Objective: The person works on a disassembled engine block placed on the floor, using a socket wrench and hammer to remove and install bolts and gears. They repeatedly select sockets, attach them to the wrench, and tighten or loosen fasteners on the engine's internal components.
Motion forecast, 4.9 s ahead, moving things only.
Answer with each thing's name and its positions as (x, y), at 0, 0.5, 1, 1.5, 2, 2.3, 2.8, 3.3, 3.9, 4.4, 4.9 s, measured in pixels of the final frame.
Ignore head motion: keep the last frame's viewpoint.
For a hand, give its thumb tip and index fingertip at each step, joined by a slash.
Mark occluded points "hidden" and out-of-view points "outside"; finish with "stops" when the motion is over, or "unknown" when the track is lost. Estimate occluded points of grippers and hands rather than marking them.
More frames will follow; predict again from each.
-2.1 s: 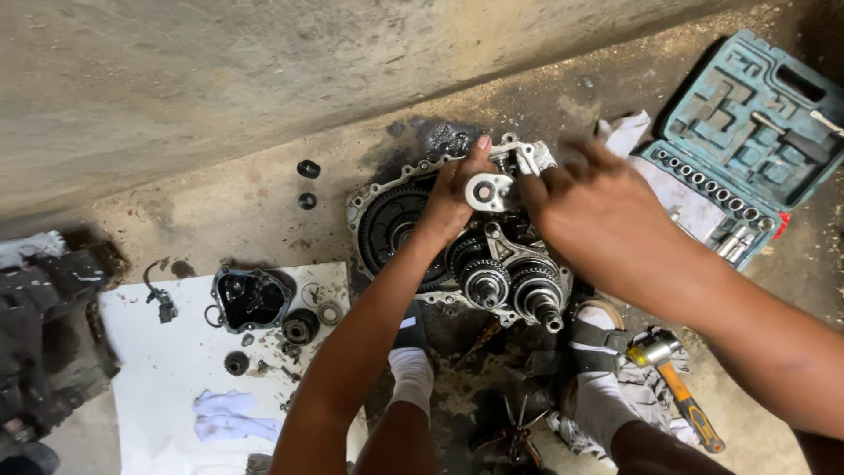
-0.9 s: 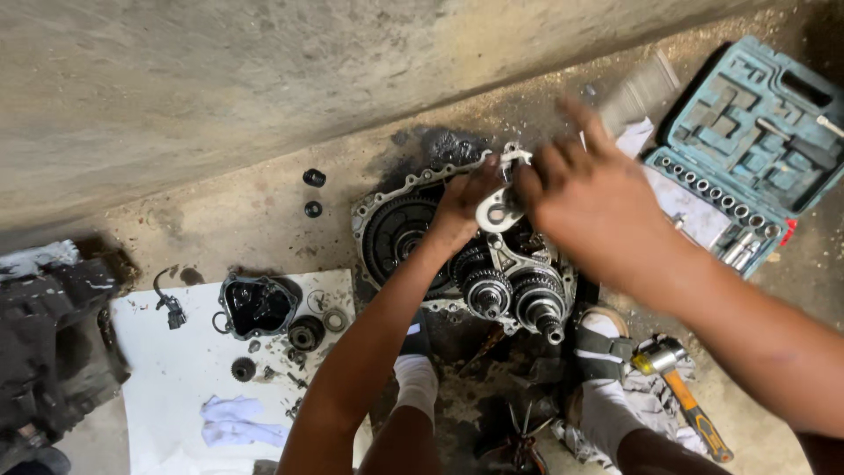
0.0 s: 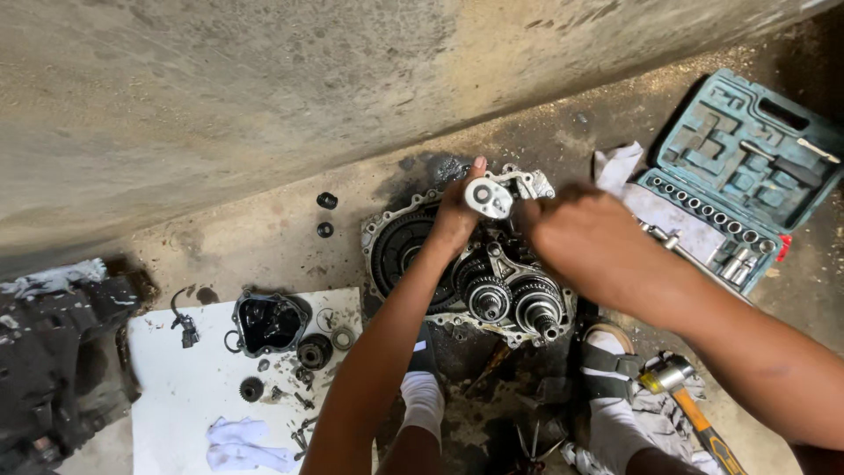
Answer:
chrome ratchet socket wrench: (547, 219) (559, 204) (547, 182) (555, 134) (549, 144) (547, 131) (554, 145) (556, 135) (501, 225) (322, 236) (361, 228)
left hand: (484, 159)/(499, 188) (491, 146)/(511, 170) (495, 151)/(511, 169) (508, 165)/(517, 172) (504, 164)/(519, 170) (504, 165)/(519, 168) (504, 172)/(509, 170) (506, 155)/(519, 165) (361, 257)/(376, 220) (228, 342)/(258, 295) (271, 313)/(296, 274)
right hand: (553, 225)/(549, 211) (541, 223)/(547, 208) (549, 194)/(533, 190) (551, 171)/(537, 158) (536, 167)/(526, 157) (529, 164)/(525, 158) (532, 178)/(524, 161) (532, 156)/(515, 148) (717, 124)/(727, 111) (524, 209)/(541, 204) (533, 208)/(540, 198)

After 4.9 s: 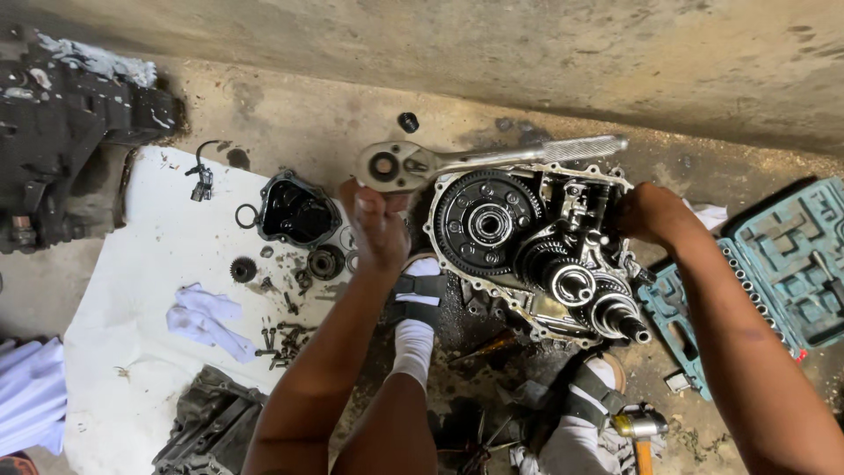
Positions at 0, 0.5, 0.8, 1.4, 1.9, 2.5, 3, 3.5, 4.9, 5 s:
chrome ratchet socket wrench: (488, 158) (702, 166) (786, 231) (770, 300) (741, 308) (729, 317) (718, 317) (745, 270) (701, 273) (673, 286)
left hand: (365, 198)/(389, 174) (619, 195)/(580, 204) (734, 203)/(659, 225) (741, 203)/(732, 248) (742, 209)/(735, 248) (758, 209)/(733, 264) (725, 219)/(738, 223) (705, 210)/(709, 220) (650, 216)/(680, 186) (648, 211)/(676, 181)
right hand: (609, 224)/(618, 218) (757, 183)/(764, 152) (777, 211)/(754, 183) (776, 250)/(752, 221) (742, 253)/(716, 238) (735, 252)/(708, 240) (728, 251)/(703, 231) (691, 272)/(698, 238) (702, 275)/(718, 259) (687, 293)/(698, 279)

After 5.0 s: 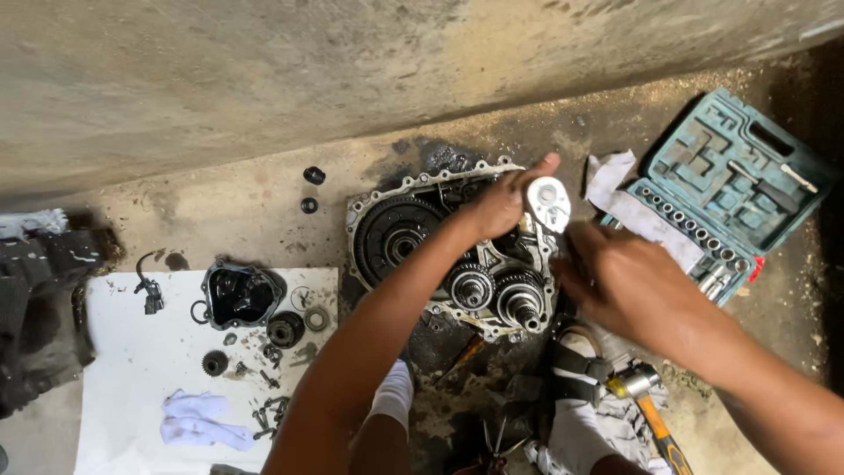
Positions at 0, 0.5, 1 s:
left hand: (543, 183)/(556, 148) (536, 173)/(539, 203) (528, 183)/(539, 210)

